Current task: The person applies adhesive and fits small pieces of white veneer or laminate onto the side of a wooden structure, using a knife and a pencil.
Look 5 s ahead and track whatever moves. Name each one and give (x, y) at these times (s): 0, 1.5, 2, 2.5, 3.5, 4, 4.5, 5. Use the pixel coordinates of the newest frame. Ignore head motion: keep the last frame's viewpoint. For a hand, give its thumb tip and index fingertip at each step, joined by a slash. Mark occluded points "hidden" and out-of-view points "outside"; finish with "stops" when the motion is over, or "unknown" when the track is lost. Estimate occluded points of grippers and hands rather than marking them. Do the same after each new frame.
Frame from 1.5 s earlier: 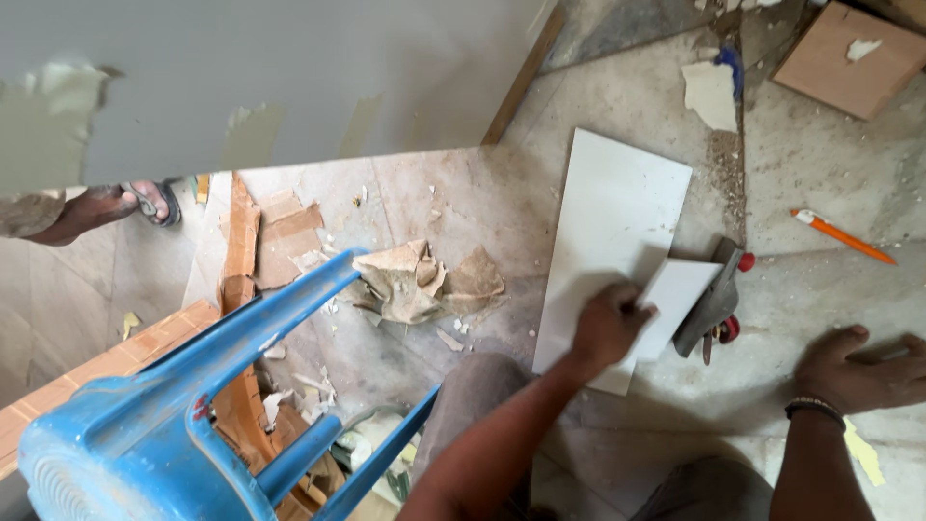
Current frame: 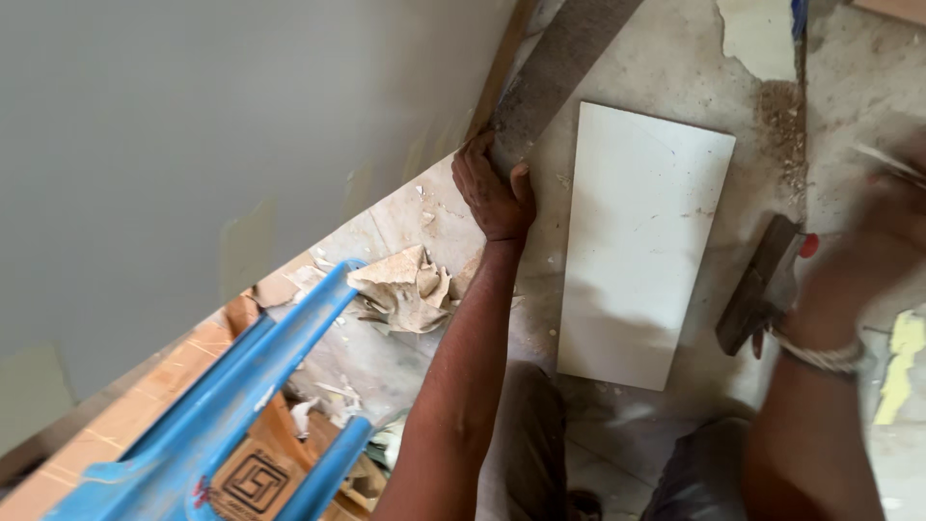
small white laminate piece: (888, 162) (450, 116) (453, 104) (438, 99) (441, 46) (448, 55) (526, 109) (661, 260)
left hand: (527, 157)/(488, 129) (428, 160)/(437, 171) (440, 153)/(448, 163) (436, 148)/(428, 149) (452, 138)/(427, 134) (458, 129)/(435, 125) (492, 153)/(468, 150) (624, 340)/(595, 327)

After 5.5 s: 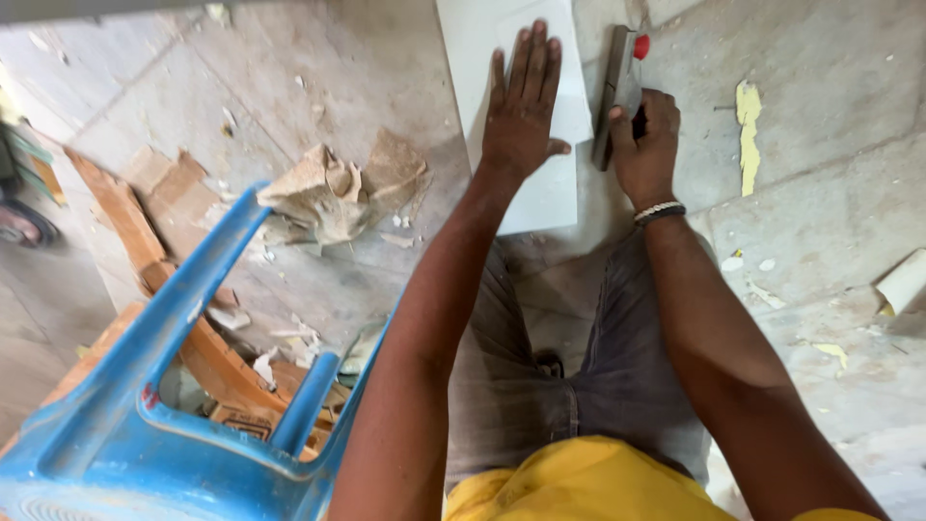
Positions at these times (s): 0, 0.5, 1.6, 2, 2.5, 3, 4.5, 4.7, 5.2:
metal hand plane with red knobs: (621, 98) (594, 136) (593, 5) hidden hidden hidden hidden (597, 132) (600, 111)
left hand: (584, 149)/(563, 3) (569, 151)/outside (566, 68)/(552, 14) (573, 60)/(566, 9) (565, 58)/(568, 4) (572, 54)/outside (560, 66)/(562, 5) stops
right hand: (613, 112)/(627, 100) (612, 114)/(604, 120) outside (622, 10)/(616, 36) (626, 4)/(620, 23) (617, 46)/(632, 29) unknown

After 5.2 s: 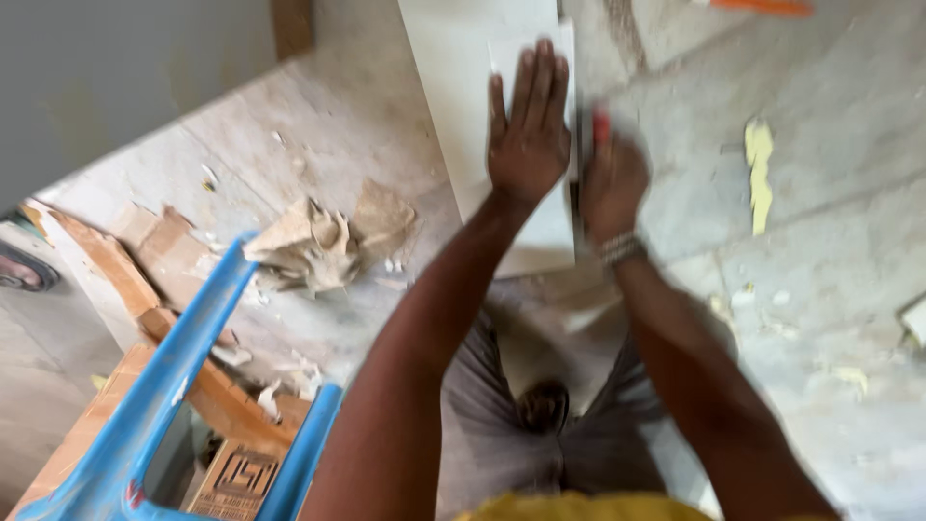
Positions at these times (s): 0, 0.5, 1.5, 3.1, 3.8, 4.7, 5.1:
metal hand plane with red knobs: (590, 166) (599, 97) (590, 139) (580, 85) (590, 167) (602, 90) (607, 84)
left hand: (550, 104)/(559, 42) (553, 97)/(562, 35) (565, 99)/(566, 37) (563, 173)/(544, 36) (562, 173)/(547, 28) (569, 175)/(555, 41) (574, 176)/(563, 29)
right hand: (601, 115)/(585, 108) (600, 90)/(596, 96) (606, 111)/(597, 131) (583, 11)/(586, 38) (601, 105)/(594, 120) (605, 77)/(602, 76) (614, 53)/(612, 40)

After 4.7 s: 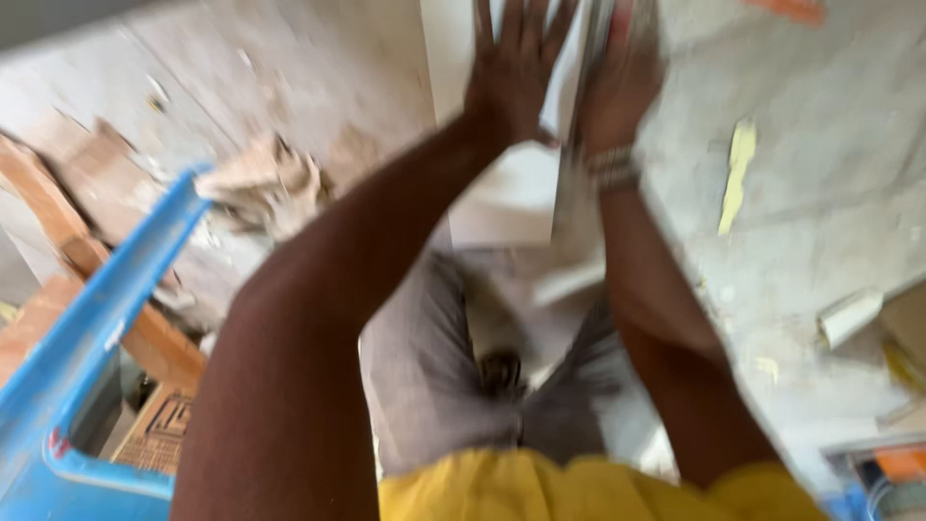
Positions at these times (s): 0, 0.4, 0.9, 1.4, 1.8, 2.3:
small white laminate piece: (535, 65) (541, 60) (557, 31) outside outside outside
metal hand plane with red knobs: (602, 65) (609, 59) (590, 157) (584, 134) (583, 138) (586, 144)
left hand: (554, 149)/(562, 2) (559, 151)/outside (560, 143)/outside (511, 54)/(409, 9) (445, 3)/(439, 14) outside
right hand: (609, 51)/(604, 50) (623, 27)/(622, 12) (617, 123)/(602, 133) (604, 89)/(592, 86) (611, 88)/(593, 97) (609, 110)/(602, 124)

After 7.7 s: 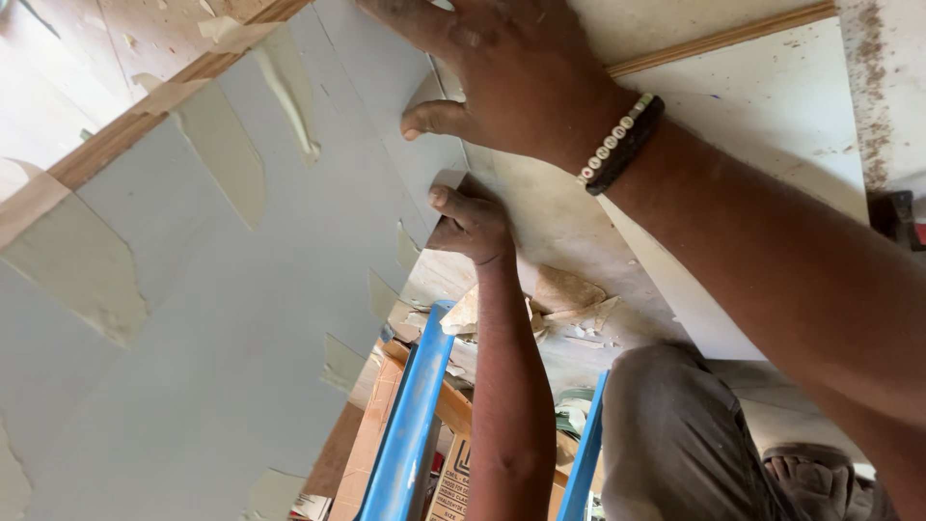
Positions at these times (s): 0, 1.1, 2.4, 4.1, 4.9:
small white laminate piece: (394, 109) (415, 70) outside (668, 339) outside
left hand: (432, 187)/(440, 171) (448, 95)/(398, 106) outside (653, 361)/(643, 317) (597, 125)/(525, 87)

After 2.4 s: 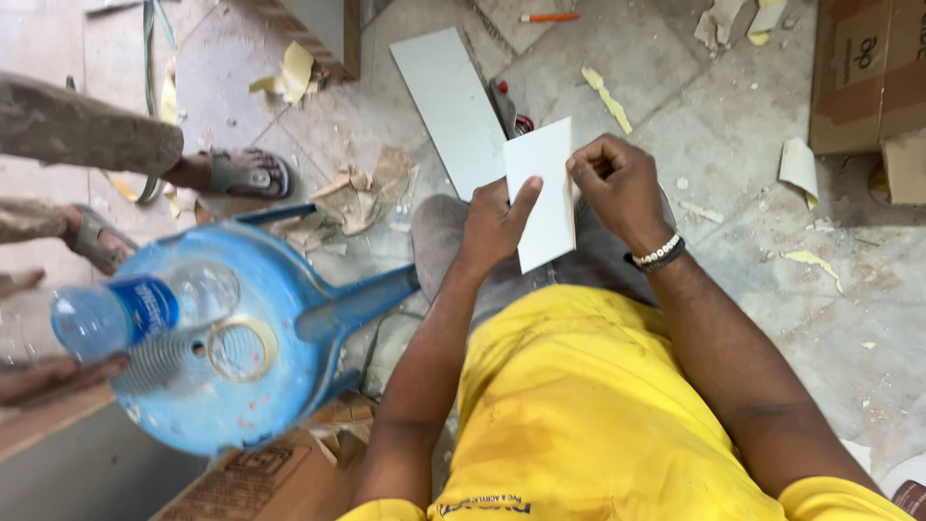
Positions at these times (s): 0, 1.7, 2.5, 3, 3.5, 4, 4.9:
small white laminate piece: (541, 195) (433, 148) (542, 107) (375, 43) (359, 63) (343, 64) (318, 62)
left hand: (538, 189)/(534, 190) (426, 152)/(424, 148) (409, 92)/(384, 84) (390, 124)/(341, 129) (377, 122)/(341, 134) (373, 125)/(333, 134) (364, 142)/(342, 142)
right hand: (572, 160)/(580, 164) (691, 159)/(706, 137) (545, 117)/(547, 106) (383, 47)/(395, 8) (377, 47)/(385, 53) (342, 48)/(352, 55) (326, 71)/(337, 63)

